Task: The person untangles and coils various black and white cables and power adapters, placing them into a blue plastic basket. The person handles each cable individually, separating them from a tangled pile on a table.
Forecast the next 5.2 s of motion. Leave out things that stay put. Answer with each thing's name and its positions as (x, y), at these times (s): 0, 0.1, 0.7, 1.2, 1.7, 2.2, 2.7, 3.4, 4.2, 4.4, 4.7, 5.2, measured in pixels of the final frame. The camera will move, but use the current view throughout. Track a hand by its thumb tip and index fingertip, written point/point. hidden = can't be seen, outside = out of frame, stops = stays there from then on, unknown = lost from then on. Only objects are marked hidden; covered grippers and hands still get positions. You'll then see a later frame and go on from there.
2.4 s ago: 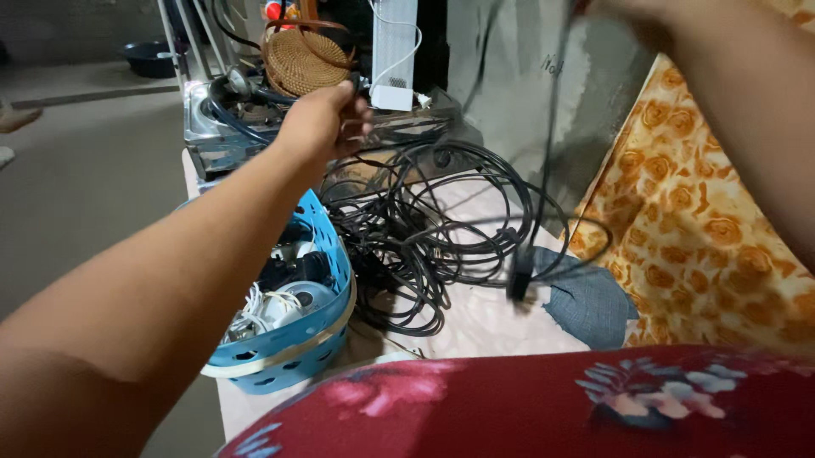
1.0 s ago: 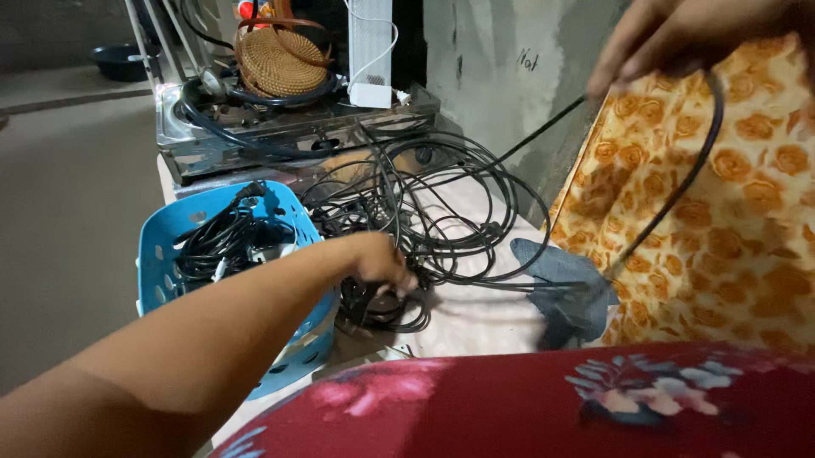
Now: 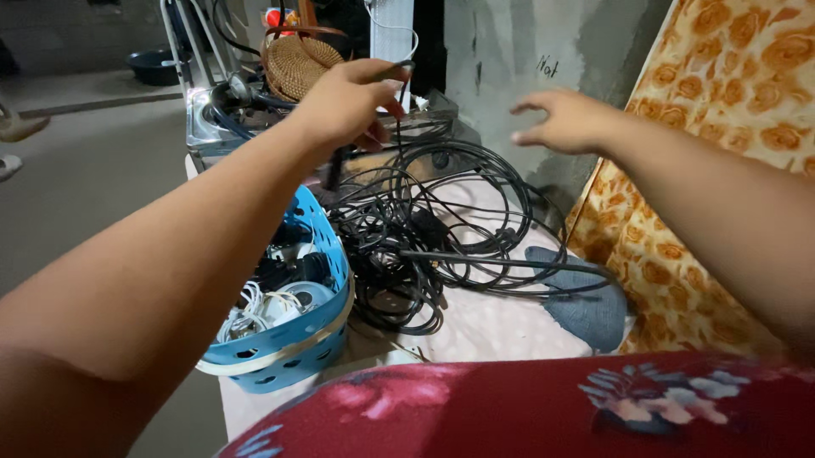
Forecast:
black extension cord with rectangular socket box: (335, 168) (369, 179) (404, 175) (332, 145) (428, 231) (428, 212) (486, 156) (463, 173) (305, 123) (232, 42) (173, 123) (340, 176)
left hand: (390, 87)/(403, 78) (420, 94)/(429, 85) (447, 74)/(473, 95) (356, 65)/(355, 75) (425, 231)/(396, 231) (387, 173)/(385, 173) (401, 140)/(386, 126) (499, 166)/(499, 96) (284, 49)/(300, 65) outside (98, 90)/(132, 82) (320, 122)/(337, 121)
right hand: (513, 143)/(512, 110) (494, 138)/(492, 90) (529, 175)/(531, 176) (514, 89)/(510, 90) (459, 240)/(457, 244) (430, 238)/(438, 193) (533, 136)/(519, 146) (503, 148)/(494, 146) (592, 104)/(609, 94) (648, 28)/(658, 17) (574, 217)/(592, 231) (541, 161)/(533, 175)

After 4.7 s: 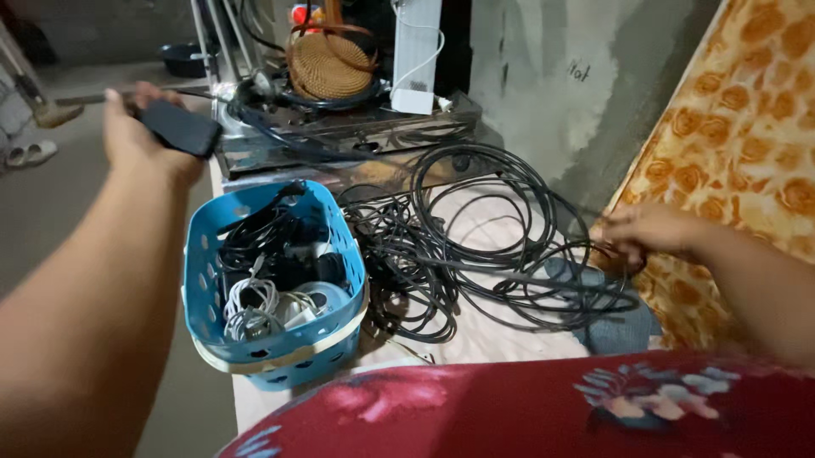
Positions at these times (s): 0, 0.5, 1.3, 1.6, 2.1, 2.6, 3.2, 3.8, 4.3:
black extension cord with rectangular socket box: (181, 129) (348, 180) (279, 156) (107, 109) (283, 184) (293, 210) (334, 226) (335, 232) (349, 274)
left hand: (109, 97)/(142, 88) (327, 126)/(344, 125) (286, 70)/(303, 83) (82, 34)/(96, 51) (265, 111)/(275, 65) (278, 98)/(308, 87) (302, 109)/(329, 101) (306, 129)/(325, 122) (381, 179)/(405, 184)
right hand: (587, 222)/(606, 236) (553, 164)/(545, 178) (443, 187)/(454, 194) (542, 187)/(540, 187) (533, 119)/(516, 124) (507, 199)/(495, 183) (472, 272)/(447, 268) (455, 255)/(440, 250) (427, 174)/(413, 167)

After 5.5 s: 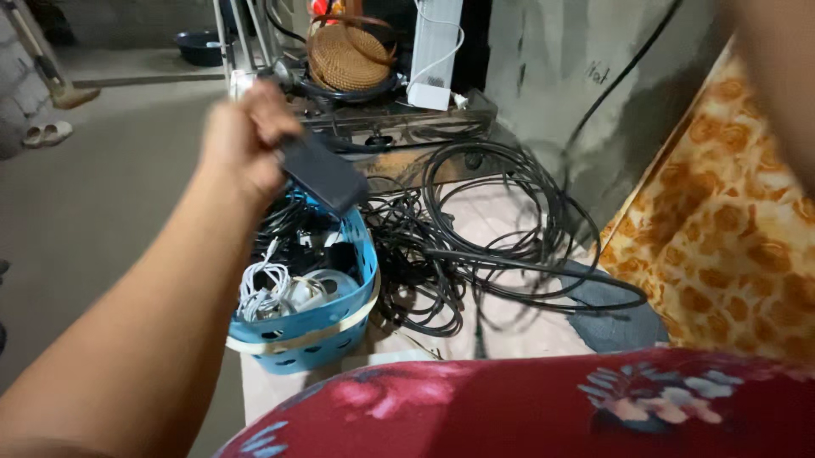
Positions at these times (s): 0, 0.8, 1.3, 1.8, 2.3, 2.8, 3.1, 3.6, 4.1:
black extension cord with rectangular socket box: (322, 172) (352, 255) (320, 165) (323, 213) (329, 227) (407, 307) (407, 283) (257, 193) (293, 246)
left hand: (266, 88)/(265, 95) (350, 111)/(341, 135) (231, 77)/(230, 65) (245, 93)/(288, 75) (277, 106)/(306, 106) (399, 161)/(423, 184) (382, 134)/(404, 155) (169, 94)/(197, 80) (297, 149)/(300, 149)
right hand: (590, 158)/(606, 132) (426, 142)/(418, 141) (460, 221)/(460, 239) (537, 177)/(541, 204) (512, 225)/(513, 231) (452, 187)/(440, 181) (477, 195)/(470, 220) (466, 233)/(461, 236) (450, 272)/(429, 269)

